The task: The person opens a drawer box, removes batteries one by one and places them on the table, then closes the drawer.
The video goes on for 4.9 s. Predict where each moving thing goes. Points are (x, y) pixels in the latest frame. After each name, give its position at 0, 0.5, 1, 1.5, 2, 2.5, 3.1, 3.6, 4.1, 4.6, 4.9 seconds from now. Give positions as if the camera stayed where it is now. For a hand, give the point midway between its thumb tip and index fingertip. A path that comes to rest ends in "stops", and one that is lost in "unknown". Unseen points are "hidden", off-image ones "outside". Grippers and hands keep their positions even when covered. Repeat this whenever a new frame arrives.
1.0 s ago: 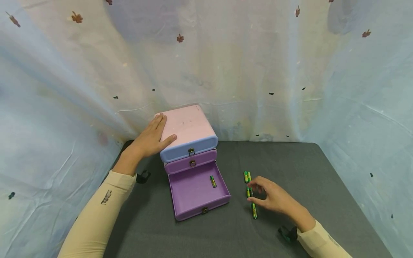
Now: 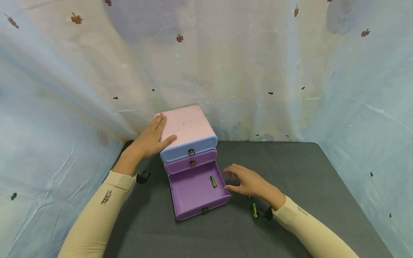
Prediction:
green and yellow battery: (213, 182) (213, 182) (213, 182) (213, 182) (213, 182) (213, 181) (214, 182) (217, 180) (224, 181) (233, 185) (239, 191)
right hand: (221, 183) (213, 181) (211, 182) (210, 183) (209, 184) (209, 184) (210, 183) (213, 182) (220, 183) (230, 189) (235, 194)

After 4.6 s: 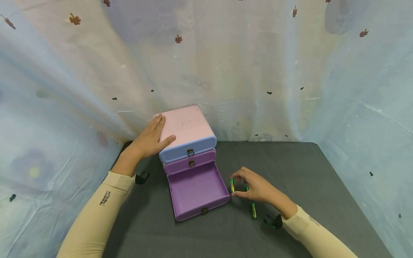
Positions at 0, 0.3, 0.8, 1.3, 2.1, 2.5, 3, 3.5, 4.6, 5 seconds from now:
green and yellow battery: (232, 186) (238, 191) (243, 200) (248, 207) (250, 211) stops
right hand: (229, 189) (234, 194) (240, 203) (244, 209) (246, 214) (245, 214) (245, 214) (251, 206) (274, 173) (266, 178)

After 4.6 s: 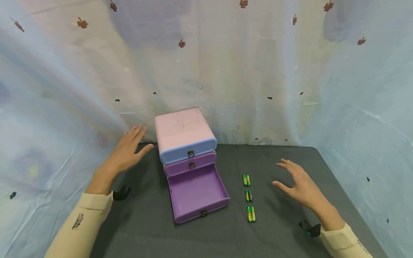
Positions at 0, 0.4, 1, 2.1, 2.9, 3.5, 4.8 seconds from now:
left hand: (145, 137) (147, 137) (158, 135) unknown
right hand: (273, 176) (266, 181) (250, 194) (227, 216) (211, 222) (207, 221) (203, 222)

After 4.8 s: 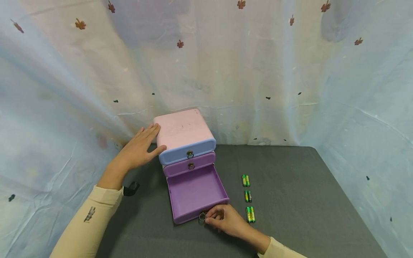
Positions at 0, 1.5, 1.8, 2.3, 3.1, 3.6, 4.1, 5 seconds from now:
purple drawer with ring pull: (197, 196) (197, 194) (196, 192) (195, 190) (193, 185) (193, 182) (192, 180) (191, 178)
right hand: (203, 223) (200, 218) (199, 215) (197, 208) (194, 198) (193, 194) (192, 189) (191, 183)

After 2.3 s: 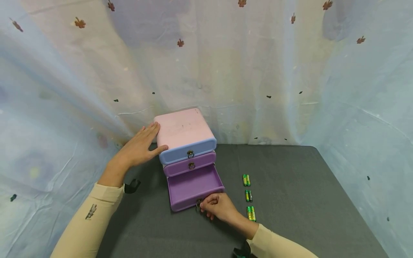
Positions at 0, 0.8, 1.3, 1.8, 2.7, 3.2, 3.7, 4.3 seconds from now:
purple drawer with ring pull: (196, 189) (194, 184) (193, 182) (192, 180) (191, 178) stops
right hand: (198, 208) (195, 198) (194, 193) (193, 189) (191, 183) stops

